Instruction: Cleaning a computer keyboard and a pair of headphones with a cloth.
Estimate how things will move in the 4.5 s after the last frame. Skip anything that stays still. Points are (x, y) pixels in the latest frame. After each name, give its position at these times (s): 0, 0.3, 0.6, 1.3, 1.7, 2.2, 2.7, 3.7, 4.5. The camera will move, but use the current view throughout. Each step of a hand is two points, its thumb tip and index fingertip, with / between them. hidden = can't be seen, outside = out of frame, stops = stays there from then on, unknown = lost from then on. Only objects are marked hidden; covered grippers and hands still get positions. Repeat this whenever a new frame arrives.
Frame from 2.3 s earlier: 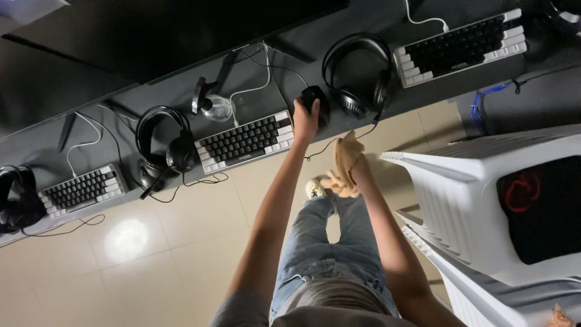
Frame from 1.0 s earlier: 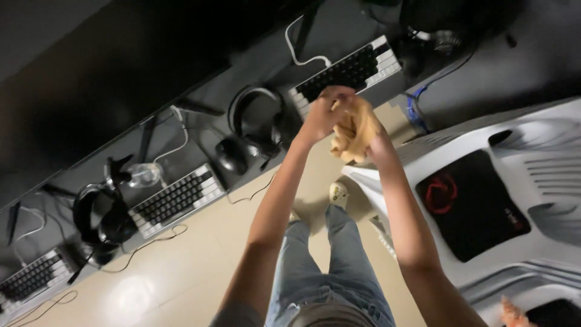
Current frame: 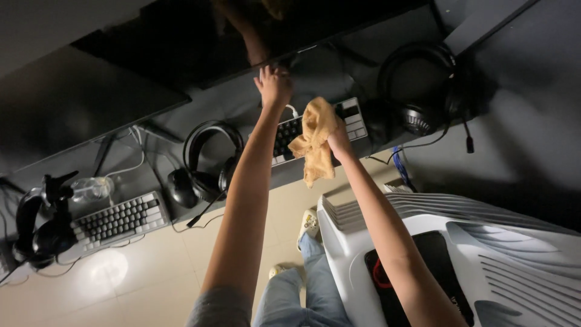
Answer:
tan cleaning cloth: (315, 141) (315, 136) (320, 122) (298, 105) (298, 96) (305, 143) (299, 157) (291, 148) (295, 137)
left hand: (289, 82)/(285, 72) (291, 90)/(284, 73) (300, 109)/(298, 99) (286, 134)/(289, 132) (291, 140)/(289, 131) (286, 137)/(283, 128) (294, 115)/(302, 118) (263, 116)/(270, 108) (266, 110)/(265, 108)
right hand: (324, 119)/(321, 112) (326, 112)/(320, 108) (335, 81)/(318, 80) (291, 67)/(293, 59) (292, 63)/(289, 62) (307, 124)/(299, 121) (303, 149)/(298, 137) (286, 137)/(281, 132) (287, 115)/(292, 111)

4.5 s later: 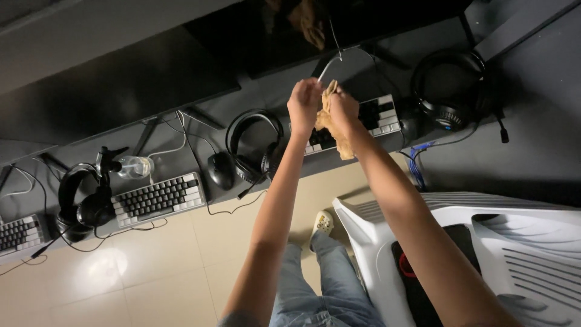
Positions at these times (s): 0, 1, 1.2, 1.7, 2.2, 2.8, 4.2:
tan cleaning cloth: (332, 120) (354, 126) (371, 129) (404, 129) (373, 137) (368, 149) (364, 119)
black and white keyboard: (348, 125) (349, 131) (351, 130) (355, 137) (358, 147) (356, 145) (338, 145)
left hand: (318, 85)/(317, 84) (311, 134)/(301, 136) (310, 133)/(304, 129) (319, 140)/(307, 127) (356, 157)/(348, 135) (340, 150)/(351, 133) (317, 160)/(302, 139)
right hand: (328, 98)/(333, 95) (361, 114)/(357, 110) (403, 124)/(388, 114) (414, 131)/(399, 108) (370, 140)/(369, 127) (345, 169)/(343, 154) (349, 139)/(351, 109)

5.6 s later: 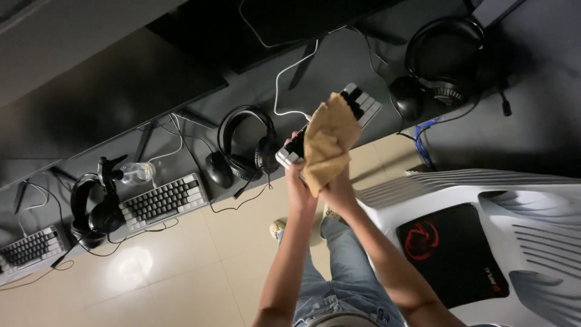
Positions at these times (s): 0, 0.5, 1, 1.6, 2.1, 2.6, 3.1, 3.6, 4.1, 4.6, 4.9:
tan cleaning cloth: (328, 143) (393, 108) (427, 101) (372, 142) (340, 113) (349, 108) (354, 130) (375, 156) (406, 170) (418, 161) (417, 159)
black and white keyboard: (328, 129) (339, 134) (365, 123) (340, 137) (338, 156) (331, 141) (330, 133) (361, 126) (376, 135) (355, 131) (340, 134)
left hand: (302, 163)/(294, 137) (301, 176)/(296, 145) (326, 141)/(317, 133) (329, 130)/(326, 107) (332, 143)/(328, 121) (314, 146)/(314, 118) (310, 132)/(310, 114) (362, 122)/(352, 99) (376, 163)/(363, 106) (357, 155)/(360, 101) (350, 156)/(356, 107)
right hand: (315, 175)/(330, 143) (387, 96)/(385, 90) (413, 120)/(425, 100) (361, 159)/(371, 154) (324, 124)/(328, 103) (347, 115)/(344, 106) (328, 153)/(353, 128) (348, 168)/(355, 152) (381, 153)/(403, 134) (415, 170)/(418, 160) (415, 166)/(413, 160)

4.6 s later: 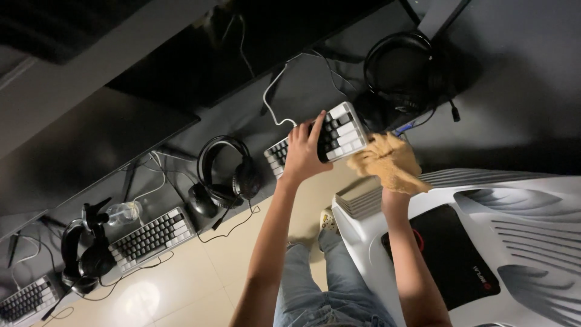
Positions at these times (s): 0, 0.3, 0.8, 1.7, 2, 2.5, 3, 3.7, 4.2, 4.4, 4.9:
tan cleaning cloth: (389, 162) (387, 160) (374, 157) (321, 88) (306, 78) (308, 72) (336, 112) (362, 176) (362, 194) (366, 201) (376, 204)
black and white keyboard: (315, 143) (305, 147) (292, 149) stops
left hand: (329, 163)/(322, 113) (325, 164)/(322, 117) (338, 118)/(321, 98) (309, 100)/(317, 106) (313, 100)/(318, 104) (320, 102)/(326, 106) (309, 106)/(318, 104) (337, 151)/(346, 157) (321, 148)/(330, 159) (323, 144)/(332, 158) (307, 130)/(314, 142)
right hand: (386, 171)/(388, 161) (386, 167)/(384, 161) (377, 161)/(371, 155) (312, 80)/(312, 96) (297, 73)/(306, 94) (299, 84)/(306, 78) (323, 109)/(320, 104) (348, 183)/(347, 171) (351, 195)/(348, 188) (352, 201)/(350, 193) (361, 206)/(367, 187)

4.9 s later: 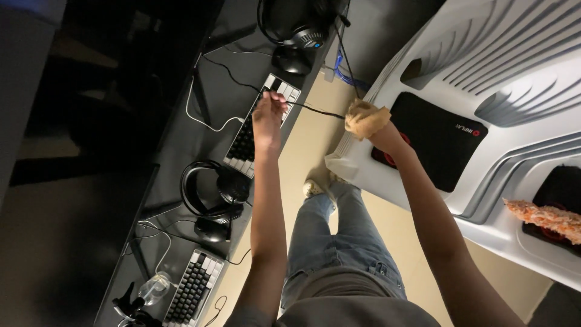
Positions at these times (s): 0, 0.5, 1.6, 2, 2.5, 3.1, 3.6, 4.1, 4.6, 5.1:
tan cleaning cloth: (366, 119) (355, 120) (346, 142) (339, 121) (353, 103) (348, 111) (350, 113) (340, 114) (347, 106) (353, 81)
left hand: (264, 93)/(277, 99) (322, 130)/(313, 114) (335, 131)/(333, 131) (329, 144)/(324, 144) (334, 148)/(329, 141) (340, 124)/(340, 120) (336, 135)/(334, 128) (329, 133)/(331, 129) (344, 133)/(342, 132) (341, 103)/(346, 98)
right hand: (354, 129)/(349, 110) (347, 127)/(339, 115) (323, 161)/(323, 147) (346, 112)/(337, 108) (351, 100)/(345, 93) (340, 111)/(340, 104) (332, 121)/(333, 115) (329, 117)/(327, 111) (339, 106)/(337, 101) (348, 81)/(346, 75)

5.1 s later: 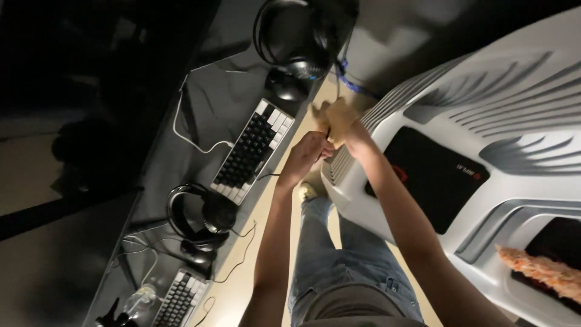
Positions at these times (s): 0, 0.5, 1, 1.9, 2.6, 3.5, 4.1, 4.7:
tan cleaning cloth: (336, 119) (322, 87) (323, 80) (318, 76) (316, 121) (268, 125) (277, 139) (307, 144)
black headphones with blue light: (295, 38) (295, 38) (295, 38) (284, 23) (254, 75) (238, 79) (264, 131) (269, 139)
left hand: (322, 142)/(328, 136) (324, 141)/(324, 145) (308, 124)/(308, 125) (287, 50)/(280, 27) (232, 83)/(236, 53) (237, 114)/(244, 96) (272, 165)/(269, 154) (251, 177)/(243, 170)
right hand: (330, 119)/(330, 112) (324, 74)/(322, 79) (320, 63)/(312, 68) (306, 94)/(315, 80) (256, 131)/(260, 101) (237, 144)/(244, 112) (260, 161)/(261, 128) (275, 136)/(270, 114)

